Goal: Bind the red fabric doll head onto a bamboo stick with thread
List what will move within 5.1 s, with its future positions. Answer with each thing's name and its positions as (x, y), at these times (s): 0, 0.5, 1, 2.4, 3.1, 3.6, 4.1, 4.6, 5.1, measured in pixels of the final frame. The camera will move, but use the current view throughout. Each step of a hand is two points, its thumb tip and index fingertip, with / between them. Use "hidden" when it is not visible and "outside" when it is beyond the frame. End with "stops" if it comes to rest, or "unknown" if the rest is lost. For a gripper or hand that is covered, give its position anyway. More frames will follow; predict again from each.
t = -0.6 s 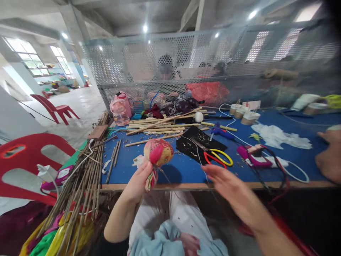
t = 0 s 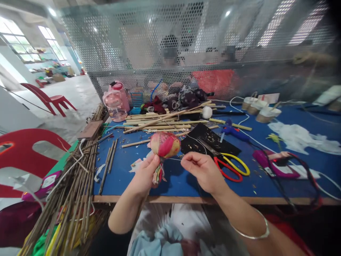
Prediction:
red fabric doll head on bamboo stick: (164, 146) (160, 147) (163, 147) (167, 161) (166, 158) (176, 158) (178, 157) (166, 154) (174, 160)
thin grey thread: (175, 159) (189, 187) (195, 195) (180, 220) (194, 220) (188, 217) (186, 213) (192, 214) (192, 223)
left hand: (158, 154)/(162, 163) (151, 154)/(156, 172) (163, 168)/(159, 156) (145, 166)/(149, 158) (161, 189)/(157, 192) (158, 178)/(166, 181) (173, 181)/(172, 170) (159, 181)/(156, 189) (161, 187)/(162, 205)
right hand: (179, 163)/(181, 168) (169, 157)/(169, 134) (168, 153)/(170, 138) (160, 179)/(161, 172) (167, 180)/(170, 182) (173, 179)/(175, 179) (167, 172)/(166, 168) (171, 183)/(172, 183) (173, 187)/(165, 178)

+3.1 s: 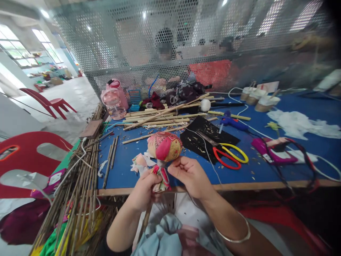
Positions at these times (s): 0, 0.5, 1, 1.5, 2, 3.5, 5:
red fabric doll head on bamboo stick: (164, 149) (175, 149) (177, 148) (164, 145) (173, 150) (169, 150) hidden
thin grey thread: (193, 203) (187, 201) (185, 198) (190, 197) (191, 205) (181, 201) (188, 184)
left hand: (161, 178)/(158, 181) (158, 168)/(166, 171) (173, 170)/(172, 161) (158, 171)/(156, 179) (161, 176)/(162, 193) (166, 173)/(167, 175) unknown
right hand: (166, 169)/(170, 171) (172, 168)/(174, 169) (166, 162)/(165, 159) (170, 171)/(171, 171) (172, 174)/(164, 168) (163, 170)/(159, 167) (162, 154)/(167, 156)

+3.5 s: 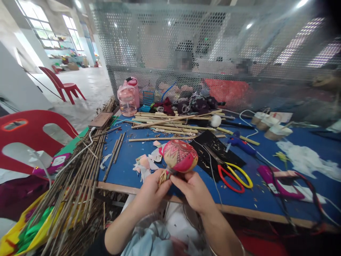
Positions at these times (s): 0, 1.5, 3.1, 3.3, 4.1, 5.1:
red fabric doll head on bamboo stick: (178, 157) hidden (188, 131) (188, 128) (185, 130) (182, 132)
thin grey thread: (185, 212) (197, 197) (189, 185) (187, 184) (186, 185) (186, 190)
few short dark sticks: (115, 153) (115, 153) (115, 153) (115, 153) (115, 153) (100, 145)
right hand: (170, 176)/(166, 172) (175, 161)/(178, 163) (183, 146)/(177, 143) (183, 142)/(181, 142) (180, 144)/(181, 145) (177, 147)/(177, 147)

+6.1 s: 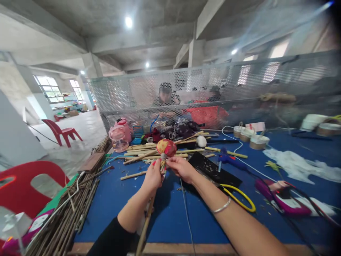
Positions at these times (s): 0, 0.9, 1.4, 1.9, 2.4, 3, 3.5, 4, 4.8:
red fabric doll head on bamboo stick: (166, 149) (169, 155) (163, 151) (173, 156) (170, 155) (163, 153) (168, 158) (165, 154) (164, 155)
thin grey thread: (186, 210) (180, 212) (186, 210) (182, 215) (184, 217) (186, 214) (182, 218) (185, 215) (185, 213)
left hand: (159, 159)/(160, 168) (161, 162)/(165, 162) (160, 165)/(161, 174) (168, 176)/(166, 184) (168, 168)/(167, 170) (161, 166)/(159, 174) (160, 169)/(164, 180) (164, 165)/(165, 173) (160, 166)/(159, 177)
right hand: (165, 162)/(170, 166) (166, 170)/(167, 170) (166, 166)/(169, 169) (171, 173)/(170, 172) (165, 170)/(168, 172) (168, 166)/(171, 169) (165, 171)/(166, 173) (164, 169)/(167, 171) (165, 169)/(169, 170)

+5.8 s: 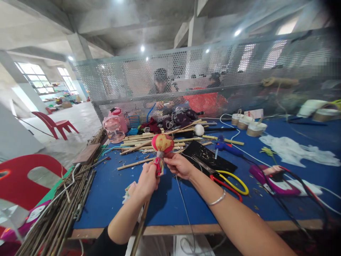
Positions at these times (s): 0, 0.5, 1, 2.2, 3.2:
left hand: (158, 163)/(159, 170) (150, 157)/(156, 161) (162, 154)/(160, 161) (160, 155)/(160, 161) (160, 164)/(157, 167)
right hand: (164, 160)/(162, 159) (162, 160)/(165, 161) (162, 158)/(164, 160) (160, 158)/(163, 159) (160, 167)/(158, 166)

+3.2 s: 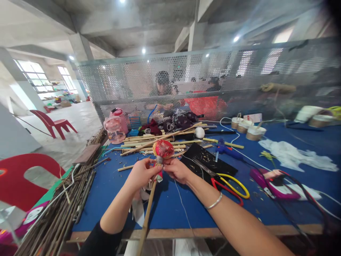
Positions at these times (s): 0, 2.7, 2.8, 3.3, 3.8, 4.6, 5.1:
red fabric doll head on bamboo stick: (163, 150) hidden hidden (147, 140) (160, 140) (165, 145) (162, 143)
thin grey thread: (183, 206) hidden hidden (170, 223) (178, 199) (173, 204) (176, 202)

